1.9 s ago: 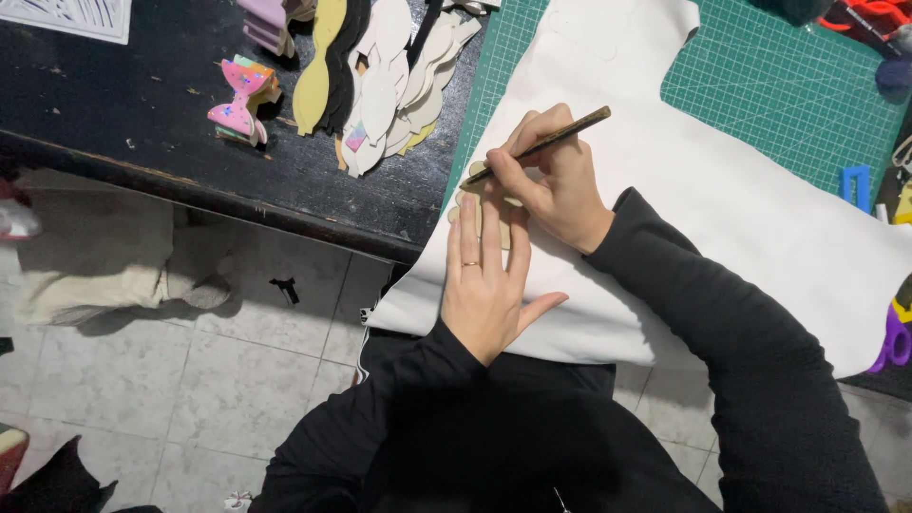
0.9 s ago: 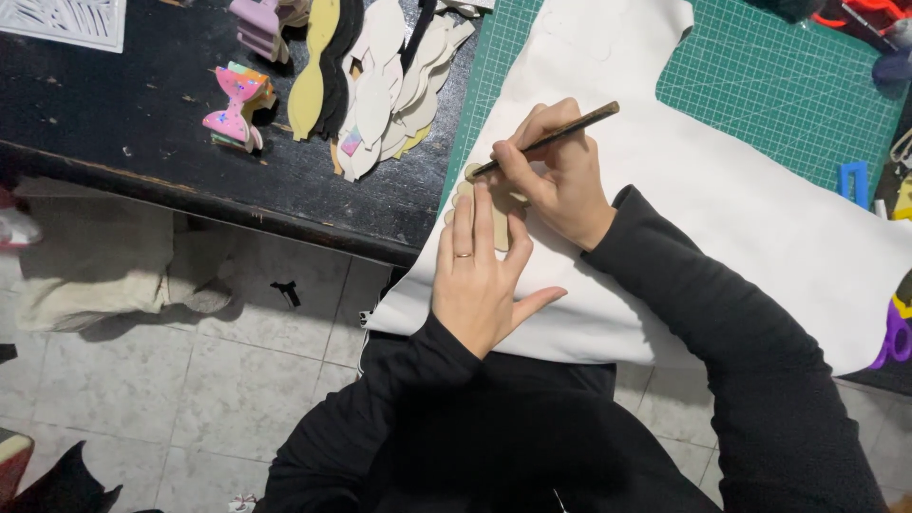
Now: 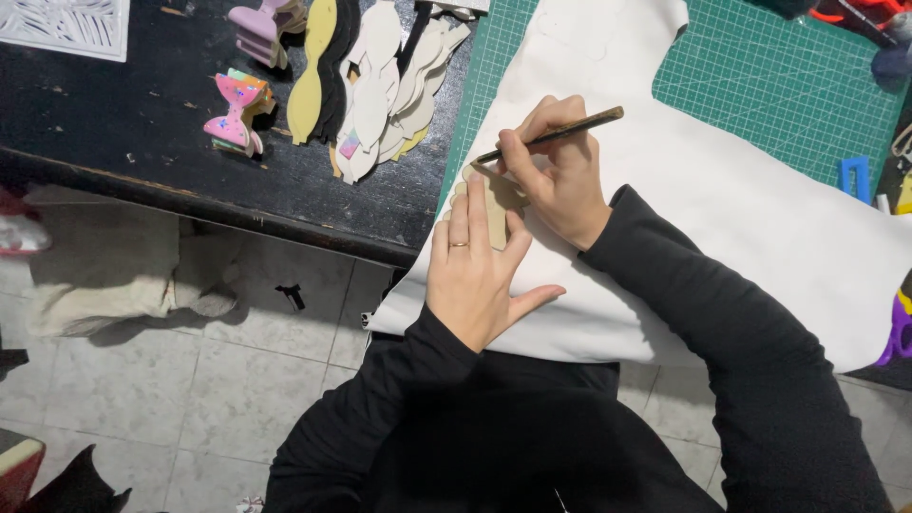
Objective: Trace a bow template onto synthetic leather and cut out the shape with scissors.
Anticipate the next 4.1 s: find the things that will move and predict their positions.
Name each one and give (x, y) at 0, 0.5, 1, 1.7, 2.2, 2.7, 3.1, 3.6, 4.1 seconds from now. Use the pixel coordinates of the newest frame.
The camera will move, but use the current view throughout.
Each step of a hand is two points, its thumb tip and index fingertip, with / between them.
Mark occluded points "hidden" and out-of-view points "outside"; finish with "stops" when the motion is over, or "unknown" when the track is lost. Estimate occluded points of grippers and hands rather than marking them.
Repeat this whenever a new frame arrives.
dark pencil: (547, 137) (557, 142) (607, 104) (571, 208) (548, 209) (552, 211) (565, 207) (590, 215) (596, 217)
beige scalloped bow template: (489, 205) (488, 205) (491, 206) (505, 199) (500, 197) (503, 197) (508, 195) (506, 195) (501, 190)
left hand: (561, 286)/(507, 216) (553, 282)/(506, 211) (473, 222)/(492, 199) (489, 204)/(507, 191) (492, 206)/(508, 191) (497, 212)/(499, 198) (483, 216)/(495, 206) (471, 214)/(507, 216) (470, 218)/(508, 218)
right hand: (503, 139)/(528, 131) (517, 133)/(542, 130) (567, 98)/(597, 91) (531, 215)/(559, 195) (507, 209)/(532, 198) (513, 210)/(538, 202) (526, 208)/(550, 202) (545, 214)/(573, 208) (555, 212)/(584, 207)

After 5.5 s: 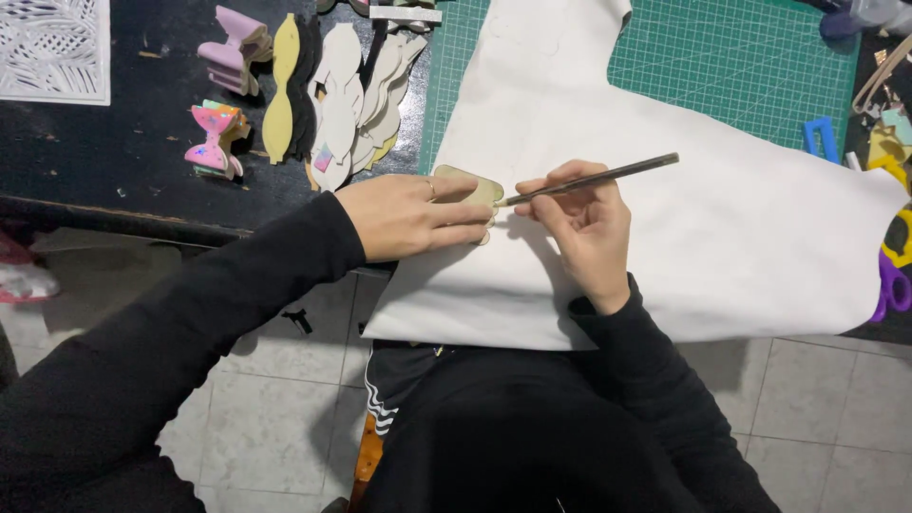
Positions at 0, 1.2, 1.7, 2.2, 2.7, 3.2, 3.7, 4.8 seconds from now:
dark pencil: (587, 181) (570, 197) (576, 198) (571, 199) (576, 197) (566, 189) (576, 184) (585, 195)
right hand: (540, 199)/(559, 174) (514, 205)/(541, 196) (521, 200)/(547, 195) (518, 199)/(542, 191) (523, 195)/(548, 190) (513, 190)/(533, 184) (522, 182)/(542, 180) (525, 181)/(548, 174)

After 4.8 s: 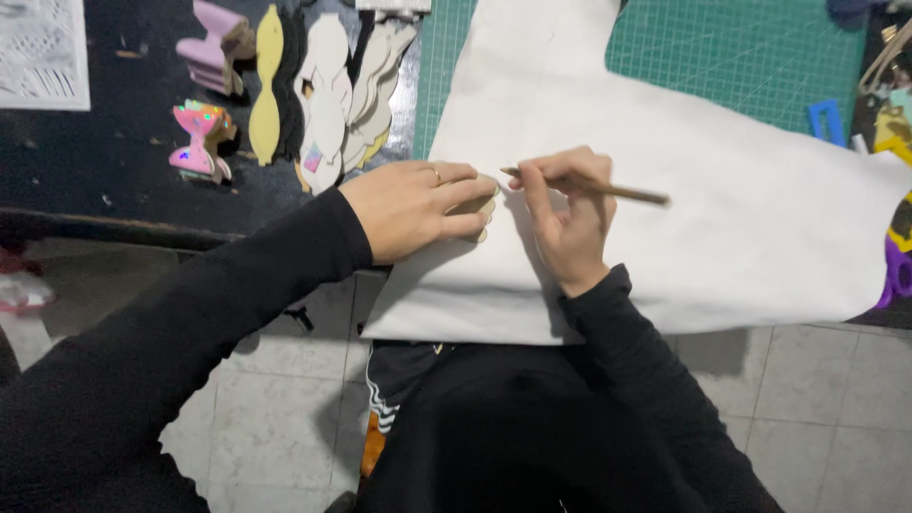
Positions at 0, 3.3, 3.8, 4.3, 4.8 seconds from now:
dark pencil: (586, 185) hidden outside outside (899, 85)
left hand: (448, 224)/(478, 213) (479, 336)/(418, 345) (472, 336)/(411, 356) (464, 359)/(433, 360) (439, 362)/(424, 362)

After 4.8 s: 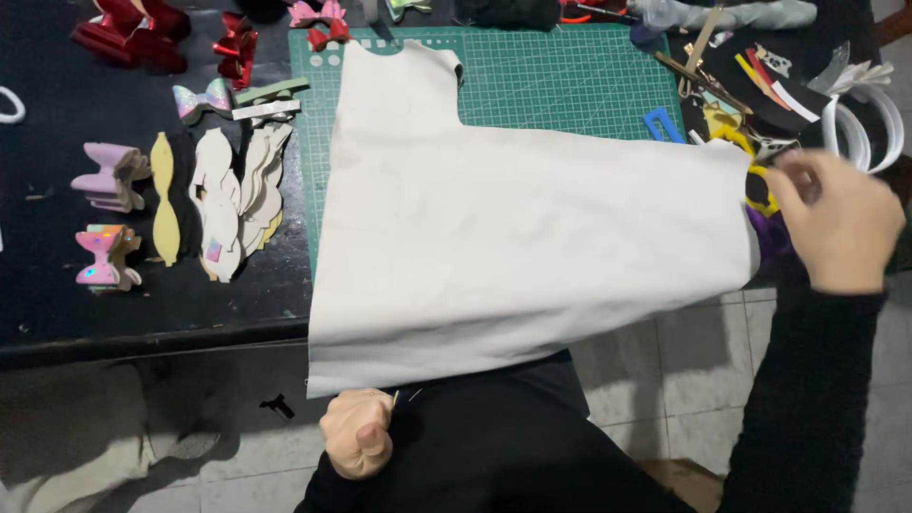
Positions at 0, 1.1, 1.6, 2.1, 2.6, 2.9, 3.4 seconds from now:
white synthetic leather sheet: (492, 231) (489, 240) (494, 246) (492, 256) (500, 263) (502, 262) (498, 251)
purple-handled scissors: (767, 235) (758, 234) (783, 203) (800, 208) (618, 260) (620, 262) (779, 282)
left hand: (369, 428)/(371, 435) (416, 386)/(408, 392) (424, 373)/(416, 375) (430, 354)/(425, 327) (365, 352)/(356, 330) (370, 352)/(327, 295) (371, 301)/(306, 230)
right hand: (770, 171)/(785, 168) (754, 260)/(771, 258) (812, 248)/(823, 246) (814, 266)/(824, 265) (655, 293)/(664, 264) (645, 292)/(637, 251) (706, 288)/(750, 290)

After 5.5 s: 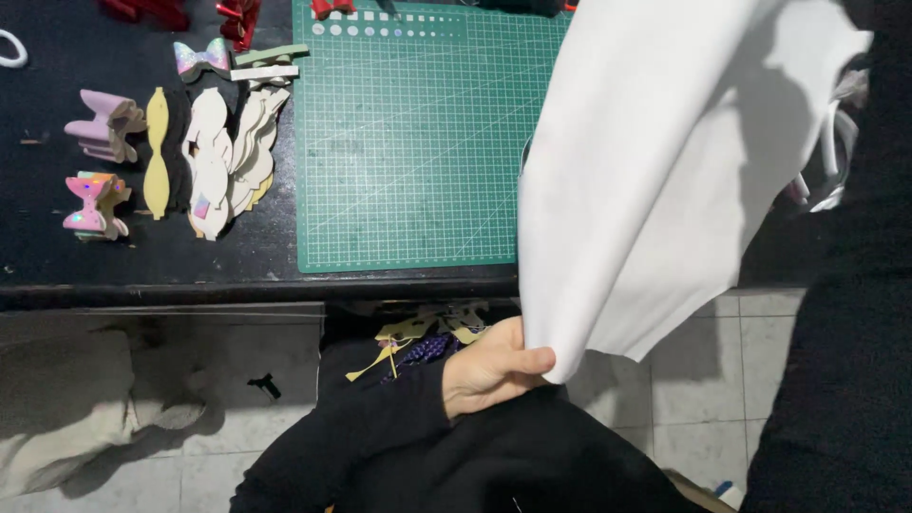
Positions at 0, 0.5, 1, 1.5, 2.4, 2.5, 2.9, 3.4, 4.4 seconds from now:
white synthetic leather sheet: (663, 157) (619, 154) (625, 164) (608, 196) (615, 204) (613, 205) (607, 206) (595, 213) (588, 225)
purple-handled scissors: hidden hidden (606, 351) (609, 364) (581, 393) (567, 397) (554, 406) (550, 375) (545, 362)
left hand: (550, 349)/(578, 319) (563, 314)/(565, 283) (535, 302)/(543, 273) (499, 288)/(508, 277) (542, 274)/(561, 266) (544, 273)/(564, 264) (543, 265)/(564, 261) (538, 267)/(556, 258) (557, 312)/(549, 315)

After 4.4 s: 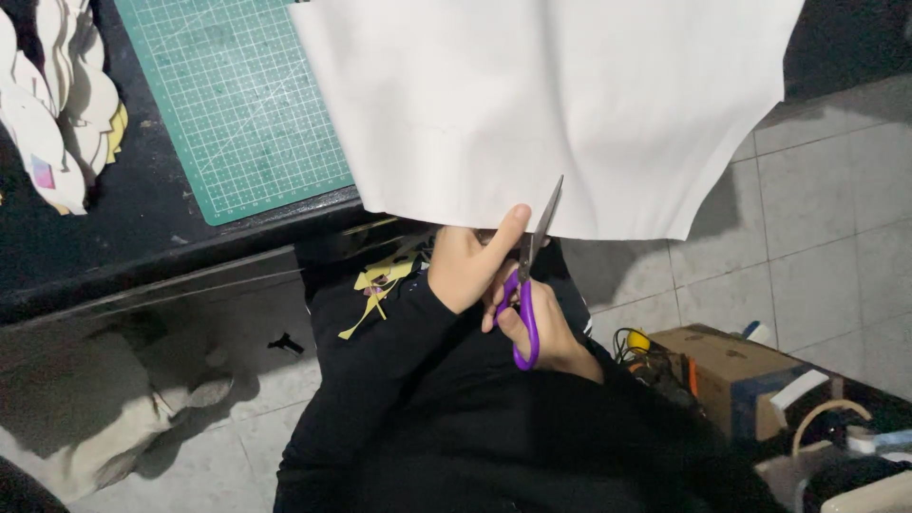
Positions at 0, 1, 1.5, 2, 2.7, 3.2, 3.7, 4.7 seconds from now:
white synthetic leather sheet: (542, 88) (538, 101) (535, 104) (531, 105) (529, 108) (528, 107) (531, 109) (534, 113)
left hand: (523, 212)/(519, 218) (527, 212)/(533, 229) (525, 210)/(531, 223) (524, 212)/(534, 227) (523, 215)/(534, 228) (522, 214)/(529, 223) (523, 218)/(535, 235) (524, 227)/(524, 233)
right hand: (507, 318)/(497, 304) (498, 309)/(499, 305) (491, 307)/(493, 304) (494, 310)/(499, 308) (500, 316)/(499, 308) (496, 313)/(503, 314) (500, 313)/(502, 309) (499, 303)/(504, 303)

